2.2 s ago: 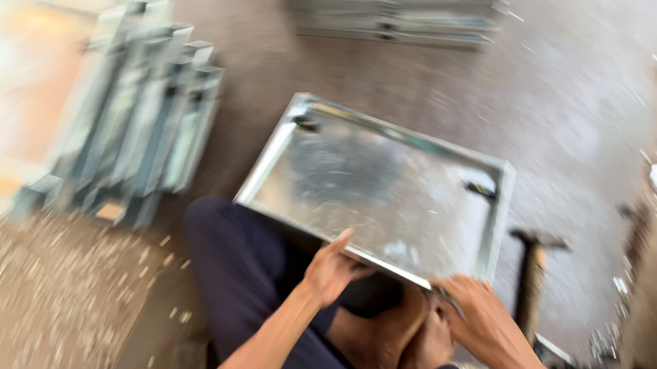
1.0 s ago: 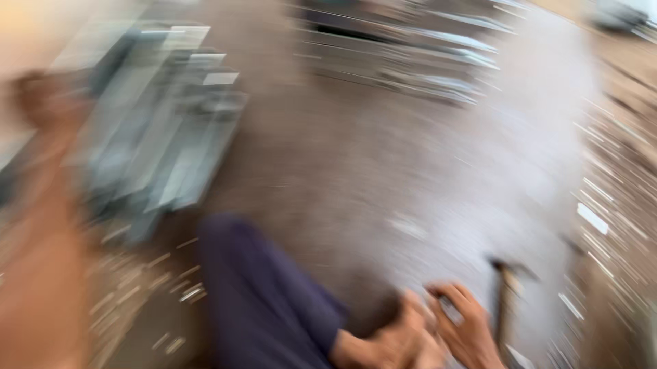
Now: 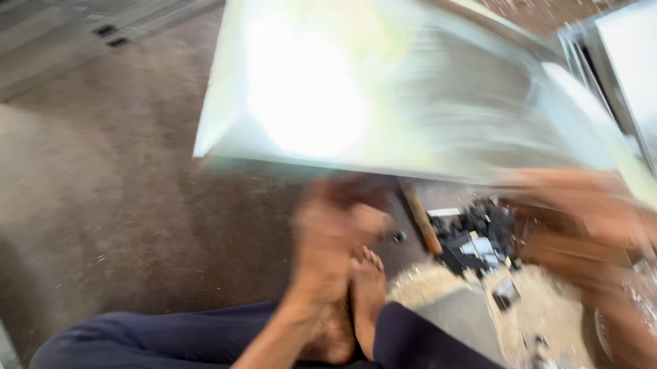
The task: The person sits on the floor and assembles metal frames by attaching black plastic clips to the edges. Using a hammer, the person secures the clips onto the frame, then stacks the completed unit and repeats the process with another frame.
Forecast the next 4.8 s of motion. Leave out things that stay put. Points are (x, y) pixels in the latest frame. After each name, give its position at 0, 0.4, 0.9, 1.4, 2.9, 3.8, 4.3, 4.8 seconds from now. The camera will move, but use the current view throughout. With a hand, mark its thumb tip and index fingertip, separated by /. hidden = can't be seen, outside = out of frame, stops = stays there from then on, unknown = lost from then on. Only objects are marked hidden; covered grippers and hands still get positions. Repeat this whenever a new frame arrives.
shallow sheet-metal tray frame with white smudge: (411, 87) (199, 160) stops
wooden-handled hammer: (419, 215) (419, 215) (419, 215) (419, 215) (419, 215) (419, 215) (419, 215) (404, 179)
black latch clip with brass pin: hidden hidden hidden hidden (291, 173) (302, 166) (321, 161) (319, 167)
left hand: (337, 212)/(341, 196) (226, 266)/(230, 267) (359, 203)/(334, 189) (342, 200)/(334, 196) (287, 179)/(288, 164) (298, 177)/(294, 164) (318, 173)/(312, 163) (321, 178)/(310, 166)
right hand: (341, 245)/(329, 223) (382, 224)/(374, 209) (482, 220)/(493, 203) (492, 218)/(506, 212) (468, 173)/(473, 172) (316, 170)/(326, 165) (348, 173)/(355, 166) (423, 218)/(424, 220)

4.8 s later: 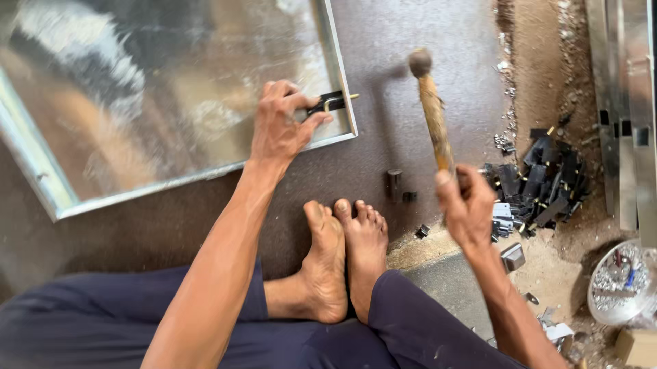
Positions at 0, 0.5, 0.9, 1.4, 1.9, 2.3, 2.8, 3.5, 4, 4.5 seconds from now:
wooden-handled hammer: (436, 128) (374, 130) (409, 118) (610, 211) (517, 198) (428, 192) (447, 139) (445, 158) (438, 189) (605, 205)
black latch clip with brass pin: (328, 103) (321, 110) (335, 104) (314, 109) stops
thin steel punch rod: (471, 167) (471, 167) (471, 167) (501, 180) (471, 141) (330, 76) (330, 80) (374, 125) (467, 195) (467, 195)
short thick steel punch: (394, 186) (394, 186) (394, 186) (394, 186) (394, 186) (394, 186) (394, 186) (394, 186) (324, 95) (336, 112)
left hand: (330, 116)/(317, 101) (323, 110)/(318, 105) (325, 116)/(324, 105) (478, 179)/(492, 173) (443, 138)/(448, 135) (326, 86)/(328, 77) (326, 86)/(336, 73) (371, 145)/(350, 127) (327, 108)/(325, 90) (323, 107)/(332, 99)
right hand: (445, 174)/(445, 175) (388, 178)/(399, 197) (416, 176)/(417, 191) (558, 266)/(534, 270) (485, 250)/(467, 257) (429, 234)/(428, 250) (418, 186)/(424, 204) (455, 201)/(454, 225) (447, 232)/(446, 254) (546, 227)/(505, 225)

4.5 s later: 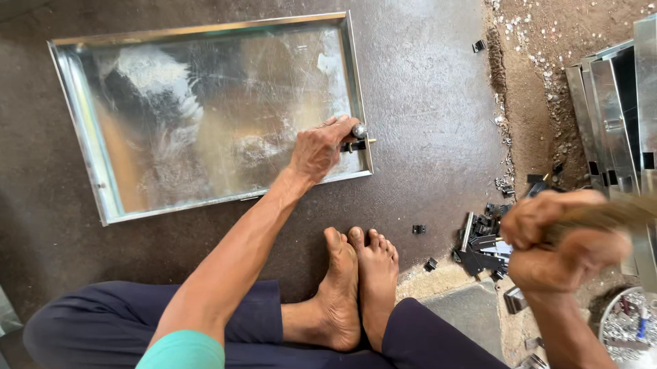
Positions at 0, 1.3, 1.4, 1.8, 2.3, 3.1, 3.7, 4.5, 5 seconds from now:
shallow sheet-metal tray frame with white smudge: (216, 118) (216, 118) (216, 118) (216, 118) (227, 87) (233, 111) (225, 109) (220, 105) (228, 111)
wooden-handled hammer: (611, 215) (463, 239) (463, 239) (463, 239) (463, 239) (455, 198) (413, 177) (449, 174) (461, 184)
black latch clip with brass pin: (354, 146) (391, 125) (386, 120) (368, 124) (406, 56) (364, 109) stops
short thick steel punch: (357, 133) (450, 215) stops
left hand: (347, 128)/(355, 121) (376, 175)/(356, 124) (369, 175)/(352, 123) (361, 175)/(341, 124) (347, 118)/(329, 110) (338, 162)/(332, 153) (338, 161)/(331, 154) (347, 94)/(336, 89) (345, 108)/(331, 102)
right hand: (560, 234)/(522, 234) (530, 166)/(536, 156) (521, 152)/(524, 147) (507, 160)/(506, 157) (362, 125)/(374, 99) (458, 246)/(457, 233) (415, 208)/(414, 229) (437, 220)/(424, 224) (432, 223)/(424, 228)

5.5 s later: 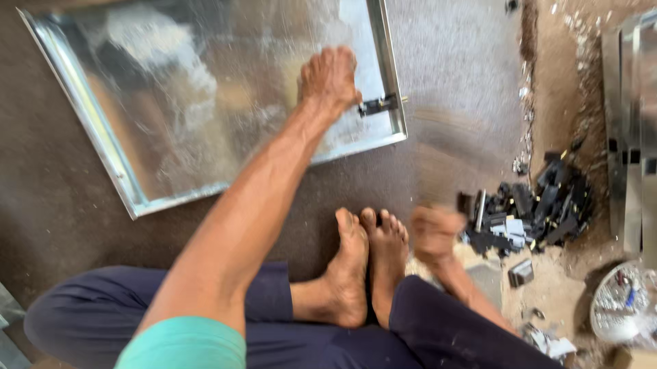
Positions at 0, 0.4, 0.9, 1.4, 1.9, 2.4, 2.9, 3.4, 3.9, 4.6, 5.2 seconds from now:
shallow sheet-metal tray frame with white smudge: (226, 92) (234, 96) (222, 90) (311, 17) (233, 119) stops
wooden-handled hammer: (447, 169) (506, 188) (452, 217) (476, 201) stops
black latch clip with brass pin: hidden hidden hidden hidden hidden (564, 203) (312, 125) (290, 110) (294, 122) (317, 81) (340, 62)
small black catch bracket: hidden hidden hidden hidden hidden hidden (301, 110) (456, 118) stops
left hand: (343, 91)/(342, 89) (347, 96)/(346, 92) (374, 111)/(352, 79) (390, 47)/(364, 10) (325, 187)/(310, 169) (331, 206)/(316, 199) (326, 134)/(320, 114) (274, 155)/(260, 134) (289, 131)/(287, 109) (311, 92)/(311, 68) (328, 61)/(334, 52)
right hand: (447, 215)/(434, 224) (458, 213)/(445, 216) (461, 255)/(464, 256) (369, 172)/(388, 142) (410, 177)/(410, 155) (559, 209)/(566, 209) (527, 94)/(538, 90) (506, 60)/(529, 43) (532, 96)/(532, 96) (534, 91)/(538, 92) (389, 44)/(388, 34)

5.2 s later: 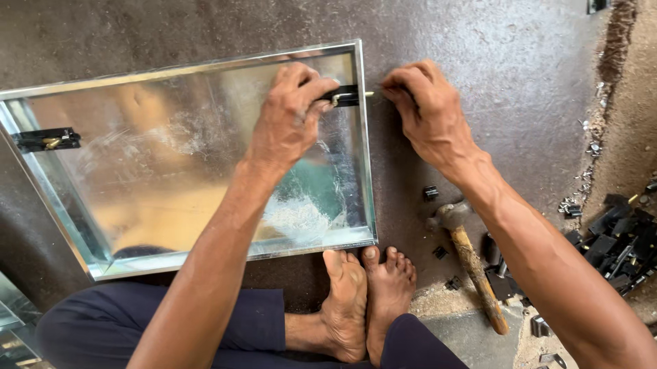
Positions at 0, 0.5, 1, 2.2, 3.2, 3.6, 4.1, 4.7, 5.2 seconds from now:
wooden-handled hammer: (472, 266) (472, 266) (472, 266) (419, 155) (599, 259) (575, 235) outside (566, 261) (598, 283)
black latch clip with brass pin: (341, 97) (345, 103) (369, 99) (354, 107) (366, 118) stops
thin steel punch rod: (503, 266) hidden hidden hidden hidden (400, 114) (385, 85) hidden hidden
short thick steel punch: (492, 249) (492, 249) (492, 249) (492, 249) (492, 249) (492, 249) (492, 249) (492, 249) (513, 247)
left hand: (325, 98)/(332, 90) (336, 111)/(333, 95) (351, 102)/(348, 88) (345, 119)/(335, 114) (496, 284)/(484, 280) (398, 132)/(416, 115) (373, 101)/(382, 91) (427, 186)/(455, 176) (517, 254)/(513, 237)
right hand: (392, 91)/(391, 80) (363, 121)/(375, 120) (412, 192)/(421, 168) (417, 197)/(415, 213) (571, 299)/(534, 299) (547, 279)/(523, 289) (611, 325)/(557, 296) (552, 300)/(532, 315) (576, 308)/(544, 316)

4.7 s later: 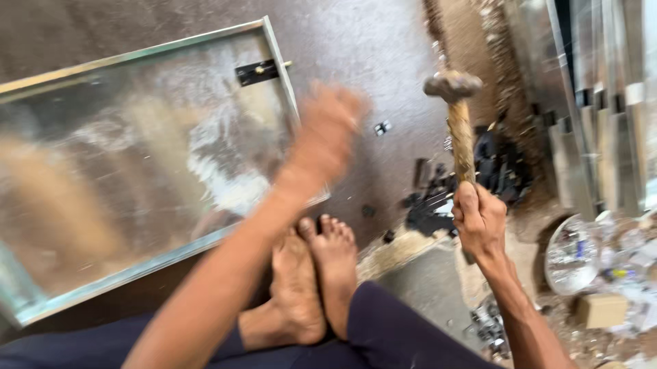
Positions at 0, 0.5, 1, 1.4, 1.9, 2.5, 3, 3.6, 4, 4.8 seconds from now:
shallow sheet-metal tray frame with white smudge: (139, 169) (139, 169) (139, 169) (139, 169) (139, 169) (139, 169) (139, 169) (139, 169) (175, 191) (178, 181)
wooden-handled hammer: (462, 149) (488, 157) (366, 156) (481, 88) (518, 87) (480, 74) (402, 181) (455, 244) (455, 244) (420, 242)
short thick steel punch: (421, 172) (432, 168) (259, 36) (280, 58) (270, 42) (281, 48) (301, 77) (401, 182) stops
left hand: (343, 131)/(362, 115) (433, 166)/(427, 155) (266, 43)/(264, 16) (268, 60)/(275, 43) (261, 54)/(262, 37) (253, 51)/(268, 36) (274, 65)/(268, 54) (267, 174)/(261, 170) (245, 274)/(228, 270) (258, 250)/(245, 249)
right hand: (468, 190)/(461, 211) (487, 190)/(470, 208) (393, 196)/(394, 214) (478, 137)/(441, 149) (535, 126)/(475, 149) (467, 114)/(439, 142) (416, 206)/(424, 213) (479, 111)/(482, 105) (392, 154)/(391, 146) (427, 253)/(446, 238)

